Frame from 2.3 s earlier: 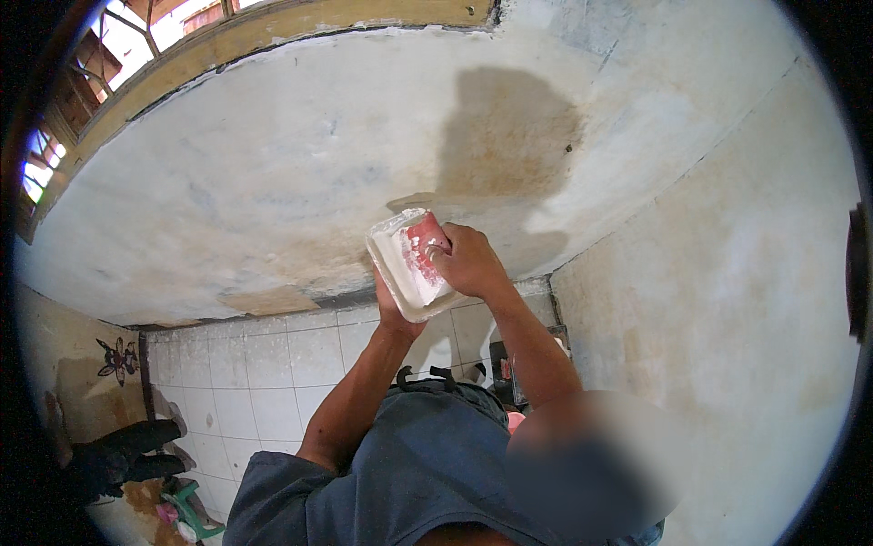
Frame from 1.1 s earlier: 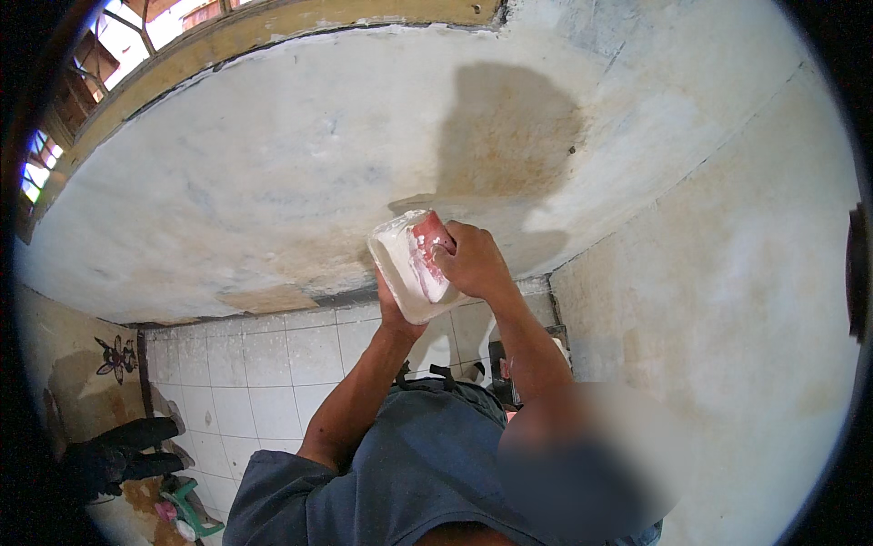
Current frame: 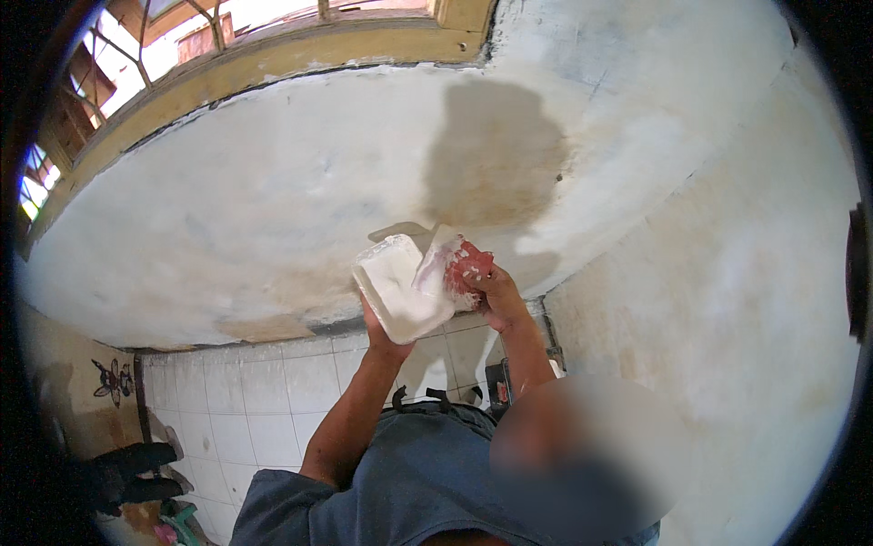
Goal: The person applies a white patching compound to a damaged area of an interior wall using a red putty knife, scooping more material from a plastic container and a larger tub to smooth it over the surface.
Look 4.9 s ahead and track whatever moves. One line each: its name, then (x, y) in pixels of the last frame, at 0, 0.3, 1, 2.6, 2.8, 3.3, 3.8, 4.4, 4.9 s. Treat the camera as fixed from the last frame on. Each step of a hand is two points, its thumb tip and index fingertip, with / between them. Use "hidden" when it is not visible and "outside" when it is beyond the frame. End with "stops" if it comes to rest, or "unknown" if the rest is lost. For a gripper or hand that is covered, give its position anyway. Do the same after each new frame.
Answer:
white rectangular plastic container: (402, 289) (393, 291) (356, 321) (336, 344) (342, 345) (345, 337) (347, 325) (313, 314) (318, 315)
red putty knife: (458, 265) (480, 251) (487, 253) (461, 246) (535, 227) (536, 183) (545, 221) (496, 170) (549, 187)
left hand: (365, 283)/(391, 259) (357, 287)/(381, 266) (321, 320)/(348, 301) (304, 334)/(331, 321) (306, 336)/(335, 320) (309, 328)/(338, 312) (307, 317)/(338, 305) (276, 298)/(308, 290) (279, 301)/(312, 293)
right hand: (468, 271)/(464, 257) (477, 255)/(479, 243) (479, 252)/(487, 247) (459, 261)/(463, 247) (525, 233)/(532, 223) (513, 196)/(520, 193) (534, 221)/(537, 212) (472, 199)/(481, 192) (529, 186)/(530, 185)

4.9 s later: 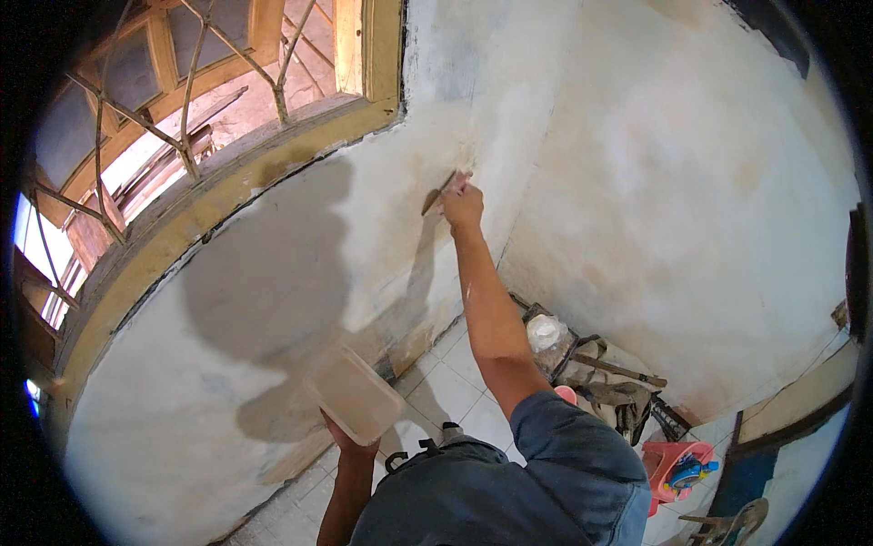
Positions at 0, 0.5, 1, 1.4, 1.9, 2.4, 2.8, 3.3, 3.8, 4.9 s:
red putty knife: (450, 188) (400, 207) (457, 201) (448, 160) (444, 202) (435, 194) (420, 219) (386, 193) (417, 197) (412, 220)
right hand: (436, 197)/(436, 196) (400, 229)/(404, 223) (433, 202)/(433, 204) (433, 182)/(437, 173) (450, 200)/(445, 197) (434, 204)/(435, 199) (427, 225)/(424, 217) (401, 202)/(401, 200) (429, 197)/(427, 189) (415, 232)/(416, 224)

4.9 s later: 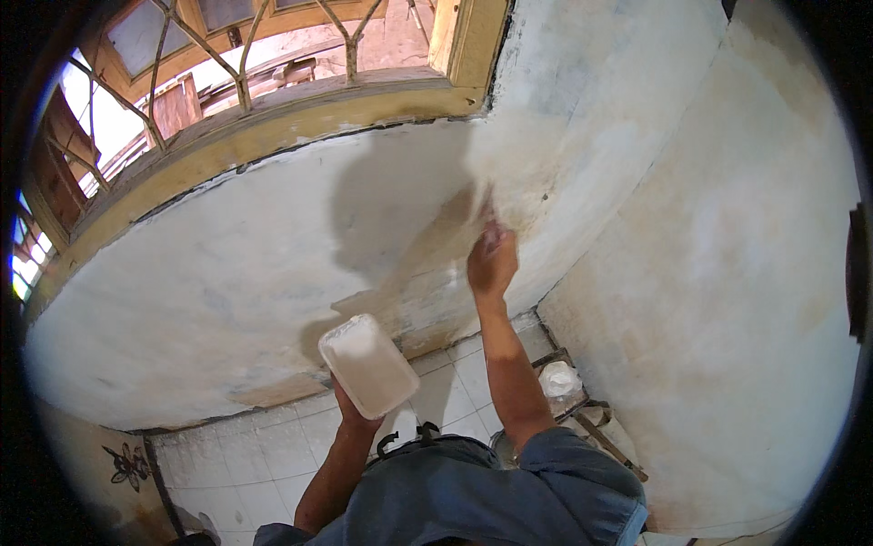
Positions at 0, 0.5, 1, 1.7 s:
white rectangular plastic container: (368, 366) (348, 368) (350, 368) (359, 367)
red putty knife: (490, 224) (514, 238) (541, 177) (479, 259)
right hand: (487, 238)/(492, 230) (513, 245)/(528, 236) (540, 192)/(547, 176) (470, 267)/(472, 256)

